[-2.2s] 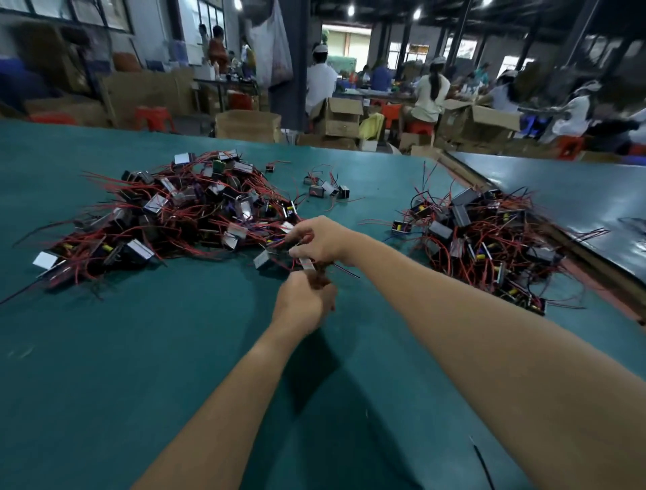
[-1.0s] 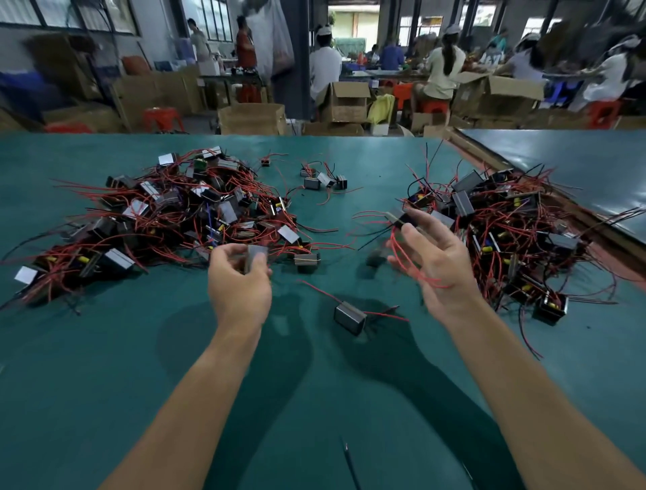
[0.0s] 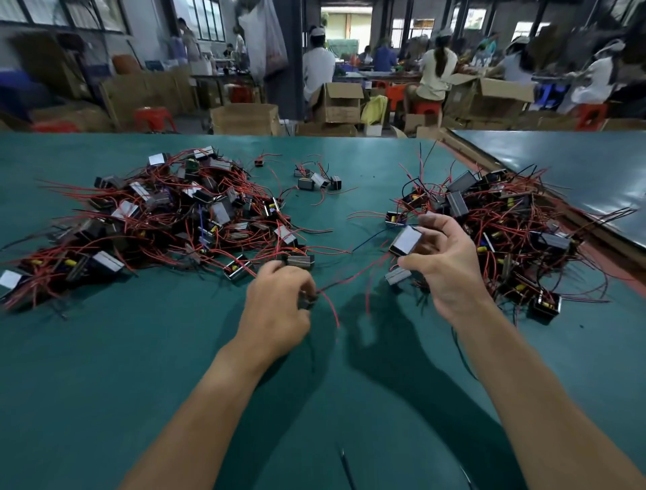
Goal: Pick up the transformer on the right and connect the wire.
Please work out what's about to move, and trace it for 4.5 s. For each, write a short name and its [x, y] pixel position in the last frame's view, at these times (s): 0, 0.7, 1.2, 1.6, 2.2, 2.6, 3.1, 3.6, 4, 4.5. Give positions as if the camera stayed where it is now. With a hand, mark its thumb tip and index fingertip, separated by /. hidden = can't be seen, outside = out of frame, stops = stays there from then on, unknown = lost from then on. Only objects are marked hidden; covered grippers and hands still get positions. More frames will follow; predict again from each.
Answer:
black transformer with red and black wires: [406, 241] [380, 285] [374, 279] [370, 276] [379, 287] [373, 297] [378, 301] [383, 308] [365, 341] [361, 331]
black transformer with red and black wires: [306, 297] [320, 279] [379, 306] [278, 285] [326, 322] [327, 323] [335, 321] [336, 326] [336, 331] [332, 325]
left hand: [306, 313]/[313, 298] [314, 295]/[323, 286] [391, 349]/[397, 335] [275, 298]/[271, 283] [319, 309]/[331, 318] [339, 309]/[327, 318] [337, 309]/[338, 312] [346, 316]/[342, 304] [328, 311]/[330, 313] [320, 308]/[326, 301]
right hand: [397, 262]/[416, 224] [397, 288]/[363, 275] unknown

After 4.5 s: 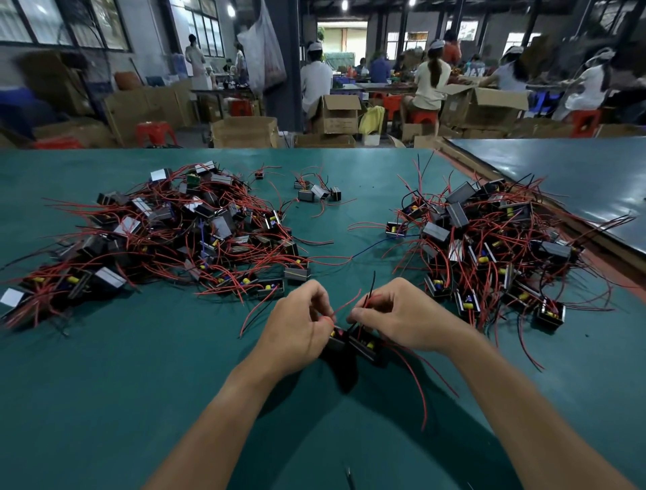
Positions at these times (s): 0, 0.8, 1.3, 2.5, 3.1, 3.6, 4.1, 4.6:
black transformer with red and black wires: [365, 345] [378, 336] [372, 341] [379, 345] [366, 353] [364, 357] [370, 368] [372, 375]
black transformer with red and black wires: [336, 338] [344, 331] [343, 327] hidden [318, 340] [312, 362] [309, 358] [315, 361]
left hand: [324, 321]/[330, 314] [295, 295]/[291, 298] [352, 311]/[354, 305] [355, 319]/[351, 326] [318, 299]/[323, 289] [326, 322]/[346, 313] [328, 330]/[340, 322] [340, 344]/[343, 327]
right hand: [349, 312]/[354, 329] [365, 299]/[367, 318] [353, 314]/[366, 328] [362, 292]/[359, 295] [346, 308]/[357, 306] [354, 289]/[355, 303] [354, 297]/[353, 311] [350, 308]/[347, 306]

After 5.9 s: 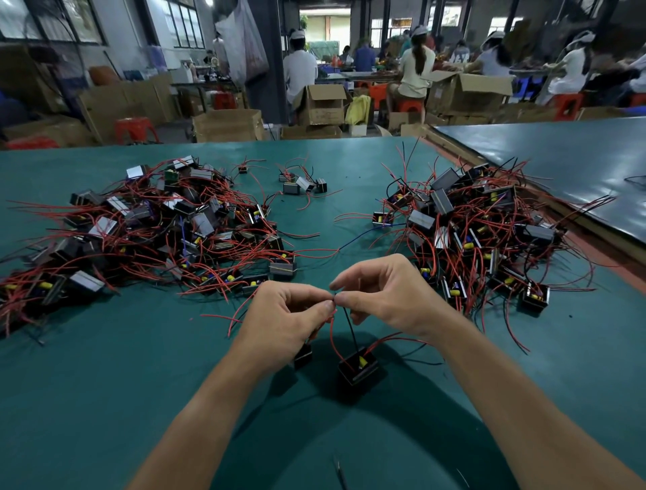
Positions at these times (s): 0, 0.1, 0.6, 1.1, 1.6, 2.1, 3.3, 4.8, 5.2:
left hand: [331, 303]/[341, 306] [333, 303]/[341, 310] [331, 304]/[340, 312] [335, 302]/[342, 310] [337, 307]/[338, 310] [336, 301]/[331, 307] [337, 298]/[333, 289] [339, 309]/[345, 314] [333, 298]/[342, 304]
right hand: [333, 298]/[331, 291] [333, 296]/[330, 294] [337, 295]/[332, 295] [339, 299]/[335, 296] [342, 295]/[336, 294] [339, 295]/[337, 304] [340, 292]/[342, 301] [336, 293]/[345, 303] [336, 285]/[344, 300]

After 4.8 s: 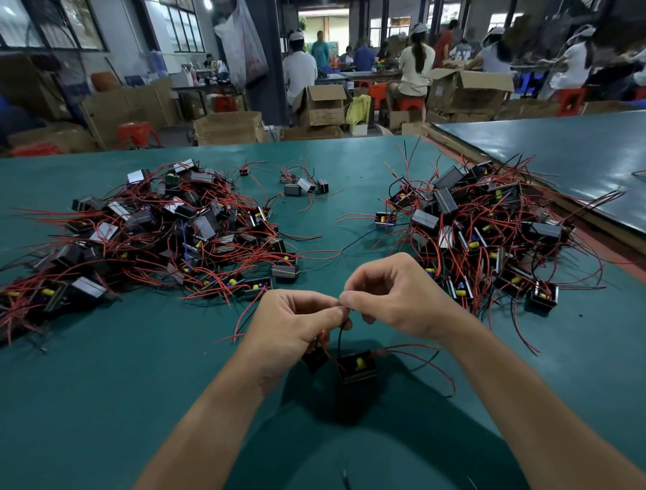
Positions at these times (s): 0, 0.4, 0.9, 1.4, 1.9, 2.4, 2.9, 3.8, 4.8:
black transformer with red and black wires: [356, 368] [355, 365] [358, 366] [357, 367] [355, 365] [358, 370] [357, 368] [347, 376] [335, 397]
black transformer with red and black wires: [315, 357] [315, 356] [324, 354] [322, 350] [322, 351] [316, 369] [317, 359] [316, 358] [315, 370]
left hand: [344, 312]/[349, 318] [337, 301]/[347, 307] [358, 314]/[360, 306] [359, 326]/[354, 310] [355, 320]/[354, 310] [358, 348]/[357, 333] [354, 326]/[342, 304] [348, 312]/[354, 314] [342, 323]/[349, 325]
right hand: [340, 296]/[349, 306] [339, 288]/[348, 303] [339, 291]/[348, 303] [345, 296]/[352, 308] [352, 304]/[351, 307] [349, 318]/[339, 314] [343, 302]/[340, 305] [349, 305]/[349, 306] [340, 317]/[344, 314]

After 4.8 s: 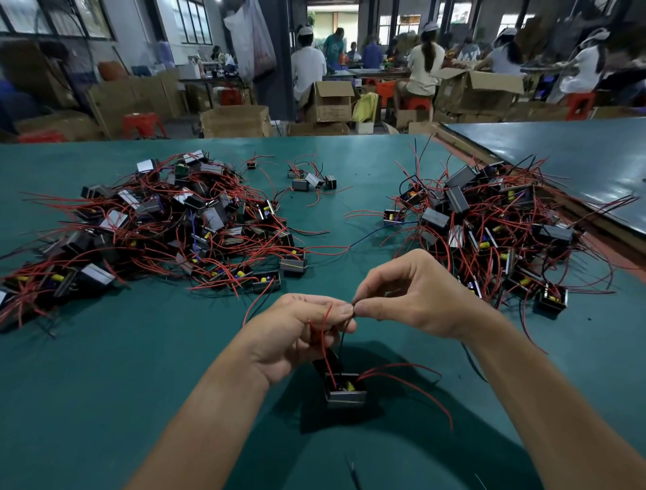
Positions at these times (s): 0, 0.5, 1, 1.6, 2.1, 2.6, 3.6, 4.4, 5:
black transformer with red and black wires: [345, 391] [334, 391] [342, 382] [341, 389] [340, 383] [338, 372] [338, 369] [339, 372] [341, 375]
black transformer with red and black wires: [326, 364] [311, 357] [321, 355] [314, 350] [309, 346] [310, 345] [318, 343] [314, 346] hidden
left hand: [355, 317]/[361, 319] [353, 316]/[355, 318] [353, 309]/[355, 312] [362, 312]/[363, 310] [335, 294]/[342, 301] [323, 284]/[324, 287] [339, 297]/[346, 303] [338, 299]/[347, 307] [350, 307]/[355, 313]
right hand: [352, 312]/[356, 309] [348, 299]/[359, 314] [352, 300]/[354, 303] [359, 314]/[371, 325] [343, 327]/[346, 329] [329, 299]/[344, 304] [349, 293]/[346, 290] [350, 293]/[351, 297] [346, 294]/[352, 290]

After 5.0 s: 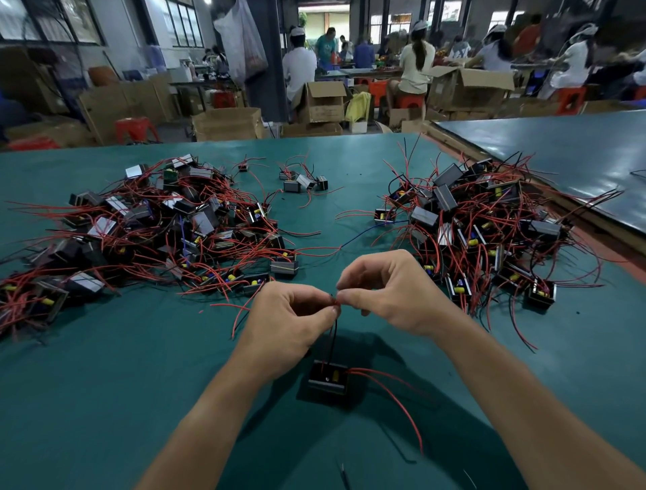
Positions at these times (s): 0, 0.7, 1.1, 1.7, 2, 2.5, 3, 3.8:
black transformer with red and black wires: [329, 378] [329, 380] [324, 388] [324, 391] [324, 390] [322, 388] [328, 386] [326, 395]
left hand: [338, 309]/[343, 315] [334, 309]/[338, 313] [341, 319]/[345, 325] [340, 316]/[341, 322] [345, 317]/[348, 322] [340, 314]/[342, 317] [354, 322]/[354, 326] [337, 318]/[340, 321]
right hand: [334, 296]/[339, 292] [335, 301]/[338, 309] [343, 319]/[351, 328] [334, 302]/[346, 317] [340, 309]/[357, 323] [340, 306]/[343, 312] [356, 331]/[368, 339] [338, 306]/[343, 315]

